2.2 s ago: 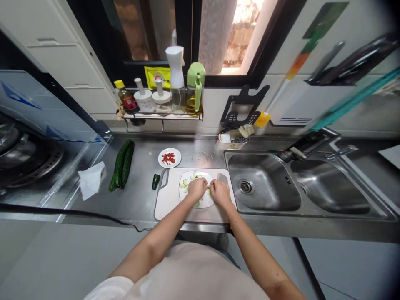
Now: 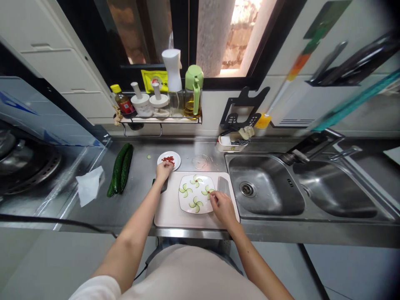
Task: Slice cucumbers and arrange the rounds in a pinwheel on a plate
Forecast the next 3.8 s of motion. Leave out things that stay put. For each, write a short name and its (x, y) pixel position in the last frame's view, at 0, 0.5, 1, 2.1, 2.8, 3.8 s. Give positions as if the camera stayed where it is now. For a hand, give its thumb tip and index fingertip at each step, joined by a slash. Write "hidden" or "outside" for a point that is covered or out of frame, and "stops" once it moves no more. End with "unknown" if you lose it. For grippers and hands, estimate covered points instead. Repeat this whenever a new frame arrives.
small red garnish piece: (172, 164) (191, 182) (195, 185) (194, 203) stops
left hand: (172, 165)/(173, 165) (192, 183)/(189, 179) (194, 188)/(193, 183) (193, 202)/(193, 200) stops
right hand: (212, 196)/(210, 197) (203, 188)/(201, 189) (198, 187)/(197, 187) (198, 202)/(198, 205) stops

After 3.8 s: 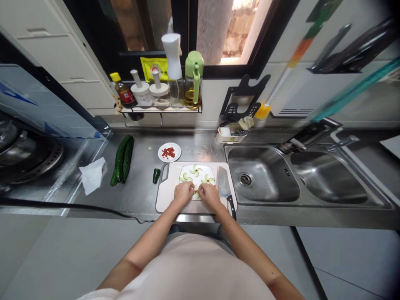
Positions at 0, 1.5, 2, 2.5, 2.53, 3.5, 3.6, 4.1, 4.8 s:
small red garnish piece: hidden hidden hidden hidden hidden hidden hidden (169, 154) (183, 159)
left hand: (193, 190)/(194, 189) (194, 189)/(196, 188) (188, 182)/(188, 180) (169, 162)/(170, 162) (168, 161)/(169, 161) (168, 156)/(169, 157) (169, 156)/(169, 157) (172, 153)/(171, 153) (185, 158)/(182, 157)
right hand: (200, 189)/(200, 191) (201, 187)/(199, 188) (204, 186)/(203, 188) (206, 189)/(204, 191) (205, 189)/(204, 191) (207, 187)/(205, 189) (207, 187)/(206, 189) (206, 187)/(205, 190) (199, 172)/(197, 173)

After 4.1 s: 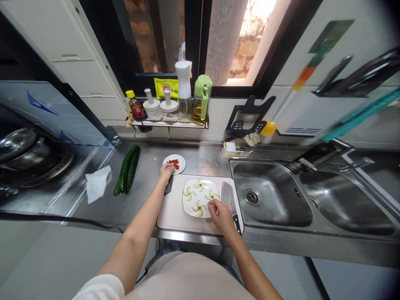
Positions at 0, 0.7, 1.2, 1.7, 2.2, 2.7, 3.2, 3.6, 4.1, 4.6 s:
small red garnish piece: (173, 166) (187, 173) (195, 182) (193, 186) (190, 191) stops
left hand: (176, 165)/(175, 165) (189, 173)/(186, 171) (196, 183)/(193, 179) (191, 183)/(191, 181) (183, 189)/(183, 187) (185, 192)/(186, 189) stops
right hand: (210, 205)/(208, 207) (203, 188)/(201, 189) (198, 186)/(196, 186) (198, 187)/(196, 189) (192, 191)/(192, 193) stops

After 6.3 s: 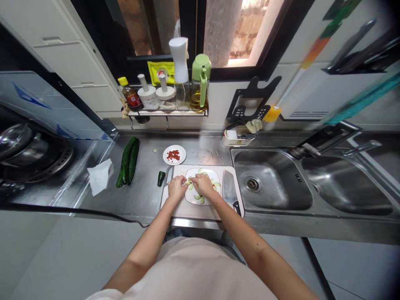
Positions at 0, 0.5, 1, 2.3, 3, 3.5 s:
left hand: (186, 184)/(186, 181) (186, 183)/(186, 181) (189, 185)/(187, 182) (183, 186)/(180, 183) (181, 190)/(179, 186) (188, 195)/(186, 189)
right hand: (194, 181)/(190, 181) (194, 182)/(191, 181) (197, 180)/(194, 180) (223, 181)/(220, 179) (222, 195)/(221, 192) (219, 198)/(218, 194)

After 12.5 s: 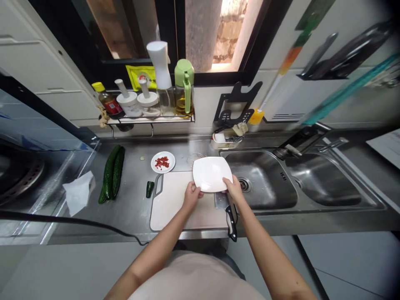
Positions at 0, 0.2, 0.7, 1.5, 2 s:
empty white square plate: (212, 174) (203, 168) (195, 160) stops
left hand: (201, 186)/(198, 183) (191, 178)/(189, 175) (185, 169)/(183, 165) stops
right hand: (223, 179)/(224, 176) (214, 175)/(214, 172) (205, 167)/(208, 164) (204, 167)/(208, 164) unknown

